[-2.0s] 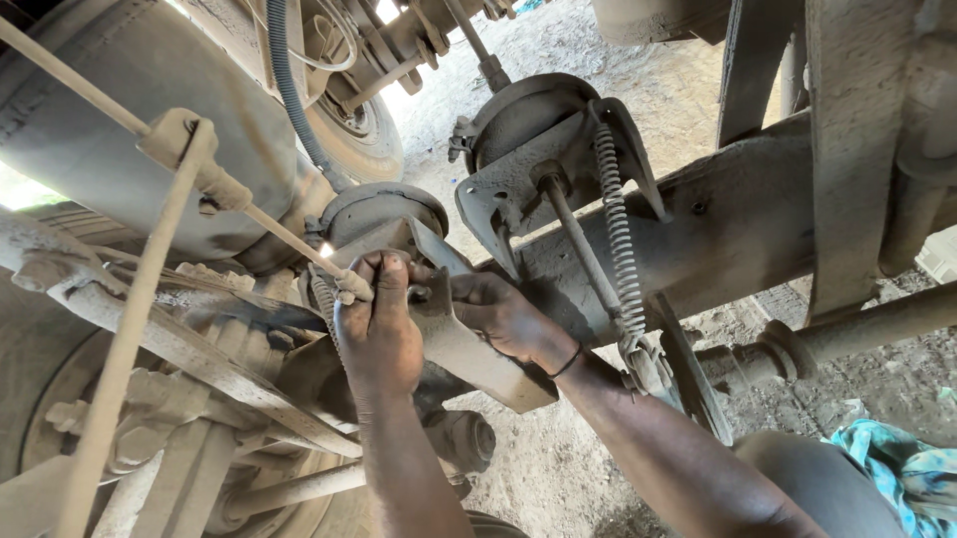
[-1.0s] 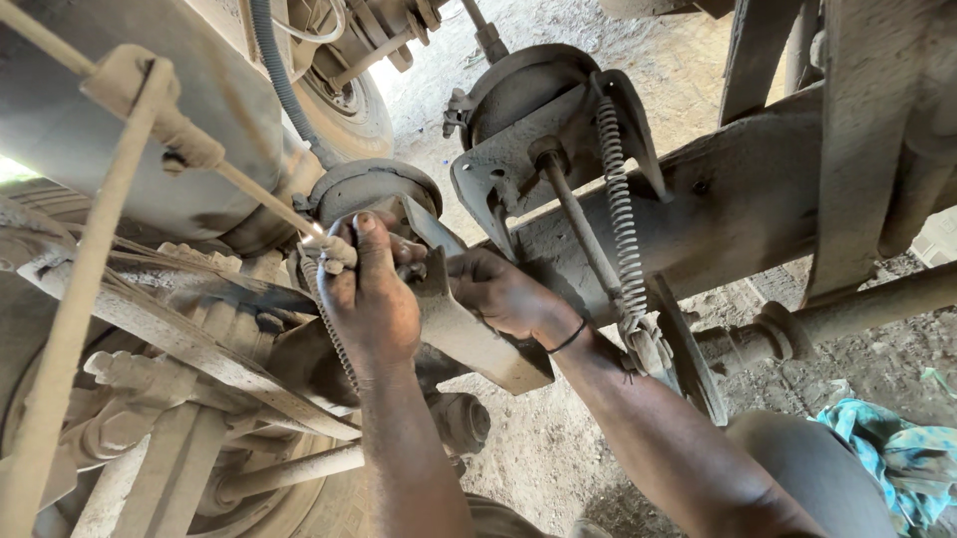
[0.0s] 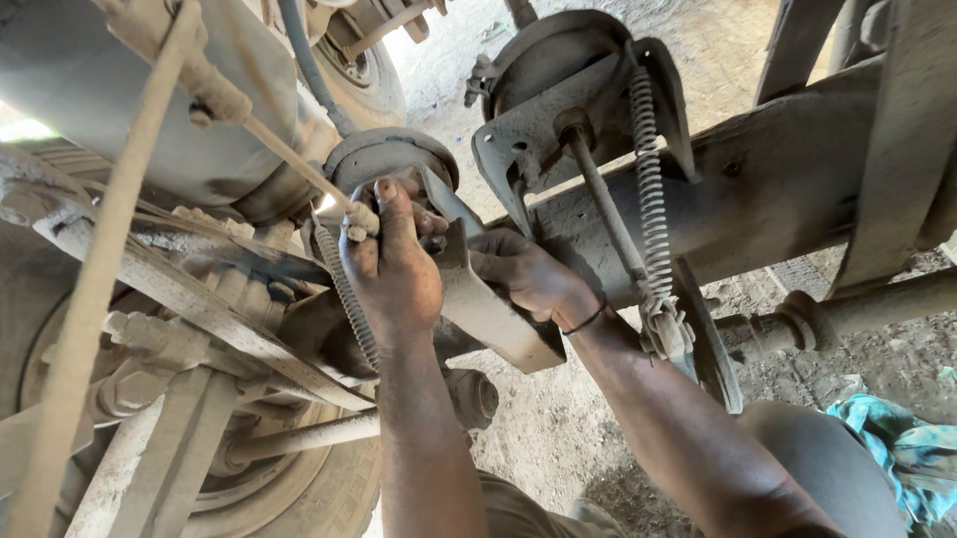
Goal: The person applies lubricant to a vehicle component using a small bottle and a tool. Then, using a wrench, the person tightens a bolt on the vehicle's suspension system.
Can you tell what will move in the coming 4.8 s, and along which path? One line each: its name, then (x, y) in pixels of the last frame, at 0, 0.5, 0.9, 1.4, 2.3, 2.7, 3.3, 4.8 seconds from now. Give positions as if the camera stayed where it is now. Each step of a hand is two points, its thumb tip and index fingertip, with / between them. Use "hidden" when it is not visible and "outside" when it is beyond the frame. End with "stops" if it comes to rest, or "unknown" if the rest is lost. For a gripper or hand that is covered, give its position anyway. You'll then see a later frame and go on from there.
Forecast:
metal valve with lever rod and fittings: (368, 215) (369, 215) (368, 216) (362, 218) (351, 256) (345, 256) (339, 260) (322, 263)
small silver open-ended wrench: hidden hidden hidden hidden hidden (600, 485) (487, 236) (462, 234)
left hand: (385, 186)/(413, 194) (387, 186)/(415, 195) (384, 186)/(414, 197) (382, 189)/(409, 198) (298, 191)/(332, 189) (287, 196)/(324, 194) (283, 203)/(320, 226) (254, 213)/(303, 246)
right hand: (468, 259)/(453, 258) (475, 252)/(464, 256) (465, 267)/(459, 260) (458, 267)/(443, 267) outside (609, 517)/(616, 514) (520, 198)/(496, 212) (475, 208)/(455, 230)

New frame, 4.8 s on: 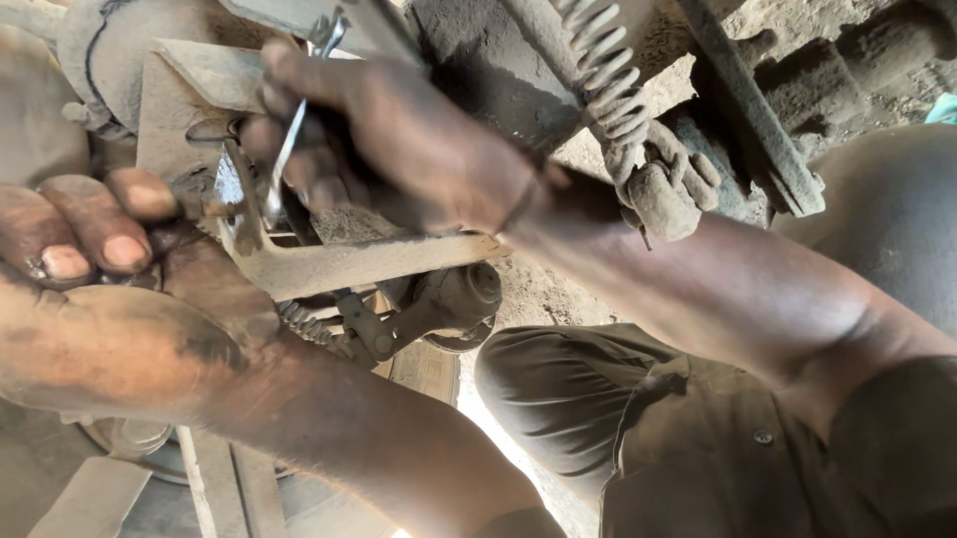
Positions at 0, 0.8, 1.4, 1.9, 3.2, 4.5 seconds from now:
small silver open-ended wrench: (298, 120) (311, 104) (345, 116) (323, 110) (303, 112) (303, 118)
left hand: outside/(66, 280) outside/(79, 276) outside/(71, 267) outside/(75, 261) outside/(72, 269) outside/(84, 268)
right hand: (290, 62)/(281, 121) (315, 31)/(304, 73) (320, 116)/(305, 173) (344, 35)/(324, 75) (326, 42)/(309, 84) (331, 42)/(324, 91)

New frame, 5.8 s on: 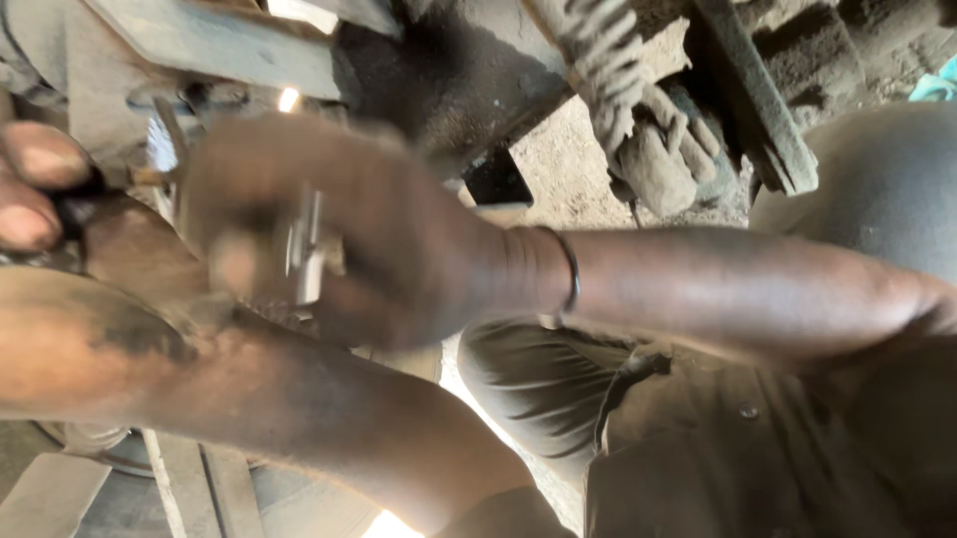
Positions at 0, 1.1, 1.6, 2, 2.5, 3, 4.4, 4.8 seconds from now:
metal valve with lever rod and fittings: (67, 239) hidden outside outside outside outside outside outside
small silver open-ended wrench: (307, 247) hidden (270, 113) (286, 97) (284, 77) (257, 31) (311, 44) (326, 36)
right hand: (196, 153)/(197, 184) (250, 182)/(221, 125) (263, 169)/(233, 115) (281, 164)/(253, 129) (294, 130)/(251, 117) (296, 113)/(280, 95) (300, 104)/(269, 70) (296, 80)/(289, 76)

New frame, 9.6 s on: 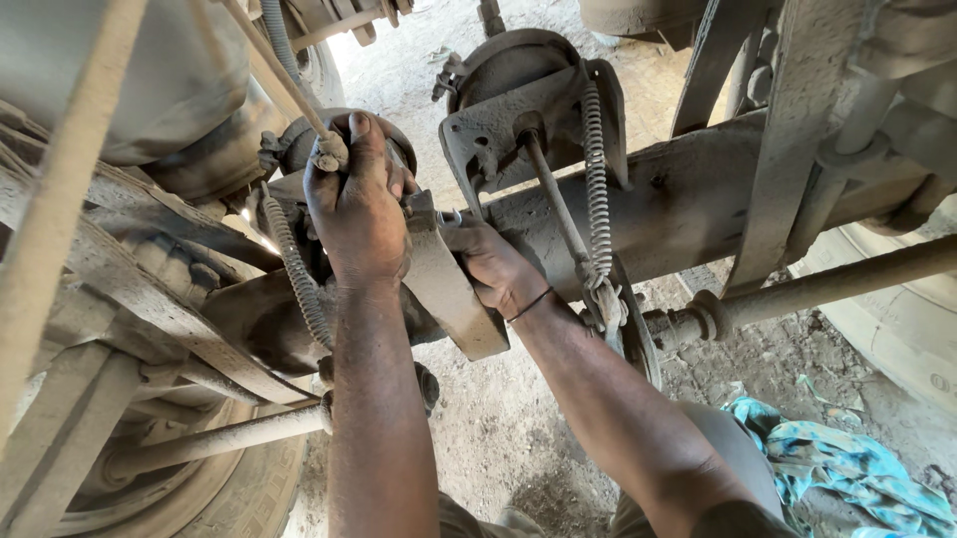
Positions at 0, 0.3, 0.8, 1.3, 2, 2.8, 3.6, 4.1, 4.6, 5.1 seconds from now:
left hand: (358, 119)/(381, 145) (359, 126)/(373, 136) (353, 116)/(375, 132) (348, 109)/(364, 124) (344, 118)/(364, 133) (340, 121)/(361, 133) (341, 121)/(363, 130) (342, 120)/(363, 129) (341, 121)/(354, 130) (342, 122)/(357, 136)
right hand: (428, 237)/(417, 230) (422, 244)/(411, 225) (417, 242)/(411, 208) (428, 228)/(421, 211) (426, 231)/(422, 211) (426, 229)/(420, 208) (428, 231)/(413, 218) (423, 237)/(416, 217) (417, 236)/(408, 211) (419, 238)/(406, 210)

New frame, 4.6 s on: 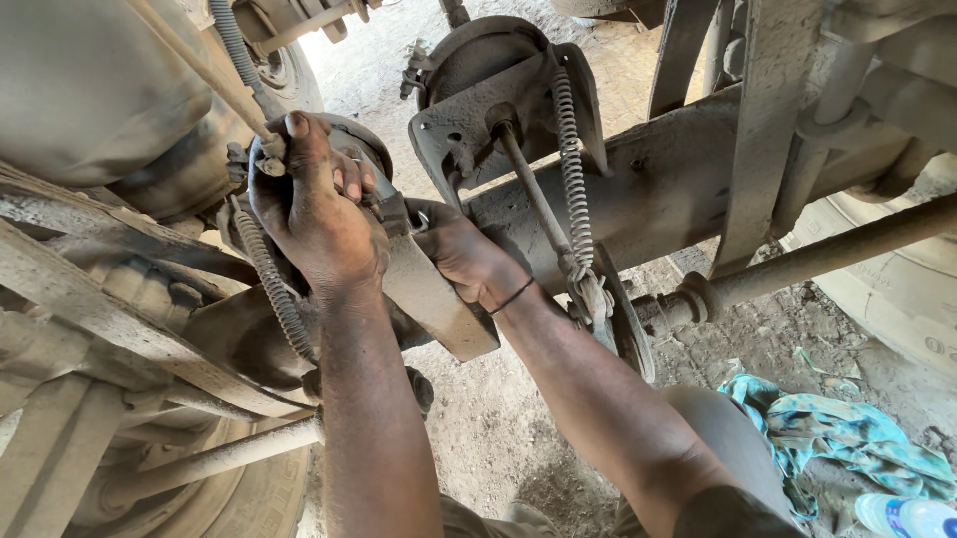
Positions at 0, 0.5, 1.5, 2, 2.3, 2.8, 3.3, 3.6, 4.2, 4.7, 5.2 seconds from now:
metal valve with lever rod and fittings: (277, 155) (276, 156) (135, 64) (146, 56) (169, 64) (153, 56) (209, 51) (202, 44) (173, 62) (137, 99) (99, 111)
small silver open-ended wrench: (420, 220) (426, 217) (541, 465) hidden hidden hidden hidden hidden hidden hidden hidden
left hand: (298, 126)/(314, 134) (298, 126)/(318, 140) outside/(115, 21) (23, 32)/(160, 23) (47, 32)/(180, 14) (34, 63)/(182, 41) (57, 5)/(206, 27) (60, 7)/(206, 16) (33, 1)/(148, 40) outside/(114, 69) outside/(90, 124)
right hand: (397, 237)/(386, 213) (399, 239)/(384, 212) (524, 472)/(531, 475) (533, 463)/(533, 479) (623, 339)/(605, 352) (553, 193)/(574, 177) (580, 204)/(564, 202) (565, 191)/(573, 208) (551, 189)/(577, 190) (537, 208)/(548, 215) (545, 204)/(555, 195)

